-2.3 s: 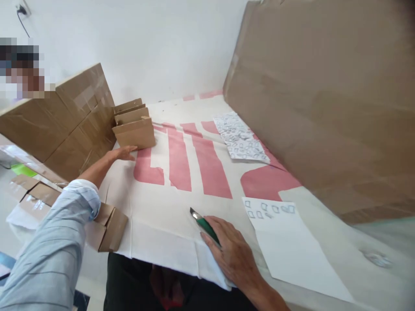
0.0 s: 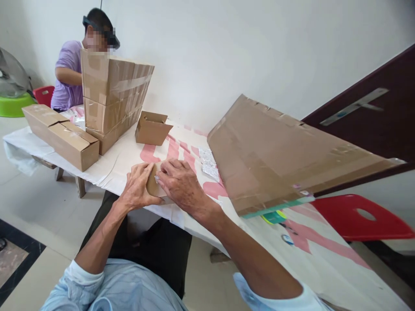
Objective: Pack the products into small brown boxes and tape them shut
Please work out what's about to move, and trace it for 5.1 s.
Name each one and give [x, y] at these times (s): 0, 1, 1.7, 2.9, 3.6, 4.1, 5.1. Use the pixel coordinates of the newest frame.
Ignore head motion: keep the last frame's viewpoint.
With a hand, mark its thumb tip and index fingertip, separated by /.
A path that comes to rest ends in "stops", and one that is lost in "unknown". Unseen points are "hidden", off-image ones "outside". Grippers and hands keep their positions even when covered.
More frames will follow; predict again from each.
green utility knife: hidden [189, 197] [189, 197] [189, 197] [187, 202] [183, 180] [171, 176]
small brown cardboard box: [158, 183] [149, 174] [148, 174] [152, 182] [156, 189] [159, 191] [161, 191]
small white sticker: [157, 179] [218, 188] [221, 195] [218, 200] hidden hidden hidden
left hand: [161, 203]/[158, 164] [137, 183]/[129, 155] [139, 184]/[130, 155] [134, 189]/[125, 166] [135, 198]/[130, 177] [138, 199]/[137, 177] [138, 201]/[140, 177]
right hand: [158, 177]/[158, 181] [218, 188]/[216, 191] [221, 198]/[221, 199] [220, 202]/[215, 202] [184, 204]/[184, 202] [184, 181]/[181, 183] [169, 178]/[173, 181]

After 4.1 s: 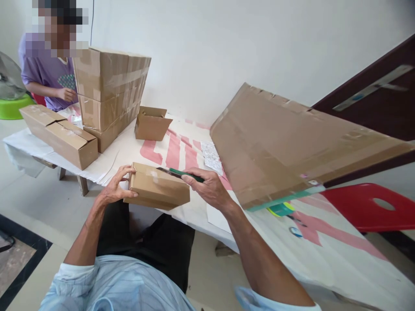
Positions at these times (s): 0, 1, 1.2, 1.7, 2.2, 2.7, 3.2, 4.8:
green utility knife: [182, 175] [169, 171] [189, 177] [187, 198] [189, 199] [190, 200] stops
small brown cardboard box: [158, 187] [160, 186] [156, 185] [153, 181] [152, 179] [154, 181] [157, 183] [160, 185]
yellow snack box: hidden hidden hidden hidden [155, 182] [155, 182] [155, 186] [176, 147]
left hand: [137, 196]/[136, 173] [137, 198]/[139, 174] [133, 197]/[135, 171] [128, 194]/[131, 158] [130, 193]/[129, 156] [127, 185]/[131, 158] [134, 190]/[133, 158] [160, 154]/[158, 133]
right hand: [183, 175]/[180, 178] [168, 173]/[172, 176] [186, 175]/[189, 178] [190, 192]/[188, 194] [170, 190]/[169, 191] [164, 191]/[161, 194] [167, 187]/[168, 186] [193, 133]/[189, 133]

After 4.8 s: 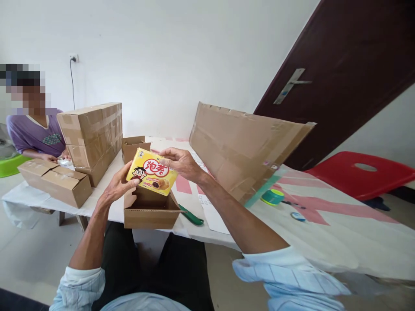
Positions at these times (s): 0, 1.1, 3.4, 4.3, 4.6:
green utility knife: [191, 216] [191, 216] [191, 216] [187, 205] [186, 204]
small brown cardboard box: [151, 208] [151, 208] [152, 168] [135, 154] [132, 152]
yellow snack box: [152, 172] [143, 158] [138, 149] hidden hidden
left hand: [140, 180]/[138, 163] [138, 164]/[133, 164] [123, 164]/[121, 163] unknown
right hand: [159, 160]/[160, 159] [152, 161]/[151, 160] [167, 158]/[173, 164] [189, 213]/[189, 213] [188, 213]/[188, 213]

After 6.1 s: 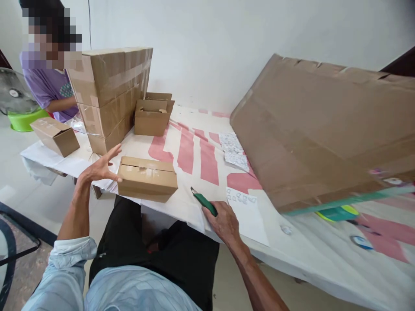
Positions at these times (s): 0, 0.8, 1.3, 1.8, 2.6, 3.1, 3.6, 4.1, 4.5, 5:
green utility knife: [204, 203] [211, 207] stops
small brown cardboard box: [147, 179] [163, 190] [168, 191] [171, 192] [176, 189] [175, 183] [181, 182] stops
small white sticker: hidden hidden hidden [163, 181] [187, 168] [258, 190] [259, 193] [249, 189] [248, 191] [252, 195]
left hand: [126, 182]/[125, 145] [143, 204]/[139, 165] [164, 209]/[154, 162] [178, 209]/[166, 159] [180, 208]/[168, 158] [165, 195]/[154, 155] [162, 187]/[152, 151] [165, 187]/[153, 148] [166, 188]/[154, 150] [166, 198]/[156, 154]
right hand: [205, 207]/[206, 206] [202, 200]/[204, 192] [210, 184]/[206, 180] [167, 178]/[164, 179] [188, 168]/[189, 173] [258, 187]/[259, 191] [260, 194]/[260, 196] [246, 187]/[249, 184] [250, 195]/[247, 192] [255, 198]/[250, 201]

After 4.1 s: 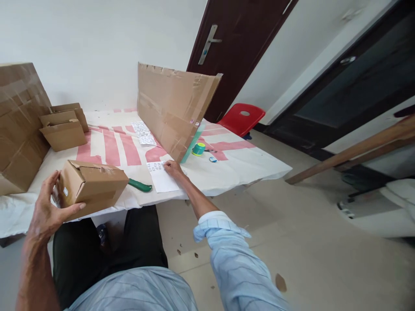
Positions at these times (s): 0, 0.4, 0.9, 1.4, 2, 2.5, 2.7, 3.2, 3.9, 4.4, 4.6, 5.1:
green utility knife: [139, 185] [139, 185] [139, 185] [139, 185] [139, 185] [137, 191] [135, 182] [77, 192] [119, 167] [133, 195] stops
small brown cardboard box: [93, 187] [94, 188] [92, 188] [88, 193] [82, 208] [81, 210] [83, 210] [82, 209] [84, 205] [85, 201] [81, 203] [78, 205]
scrap of clear tape: hidden hidden hidden hidden hidden hidden hidden hidden hidden hidden [84, 201] [78, 208]
left hand: [83, 200]/[59, 171] [84, 201]/[60, 171] [88, 210]/[63, 175] [96, 216]/[67, 176] [67, 227]/[50, 203] [67, 228]/[55, 214] [68, 228]/[59, 208] [69, 229]/[60, 205] [70, 227]/[53, 196] [70, 222]/[49, 189] [71, 222]/[50, 189] [71, 219]/[53, 189]
right hand: [160, 165]/[162, 162] [164, 169]/[163, 168] [164, 170]/[163, 173] [89, 183]/[83, 187] [99, 195]/[97, 190] [138, 194]/[141, 193] [137, 184]/[138, 185] [83, 190]/[88, 192] [124, 169]/[125, 169] [100, 188]/[97, 185] [93, 199]/[91, 201] [83, 205]/[78, 208]

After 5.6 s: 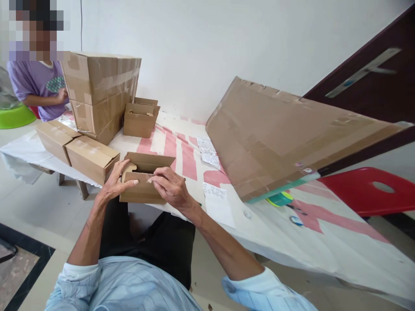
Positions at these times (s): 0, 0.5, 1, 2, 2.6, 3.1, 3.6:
scrap of clear tape: [150, 181] [148, 178] [158, 168] [244, 241] hidden hidden hidden
green bottle with blue label: hidden hidden hidden [155, 172] [151, 180] [148, 179] [145, 179]
left hand: [137, 181]/[131, 160] [140, 181]/[136, 167] [142, 178]/[139, 171] [128, 168]/[137, 159] [135, 194]/[131, 160] stops
right hand: [155, 179]/[148, 182] [150, 177]/[147, 182] [161, 160]/[161, 166] [249, 241]/[254, 248] [163, 179]/[161, 178] unknown

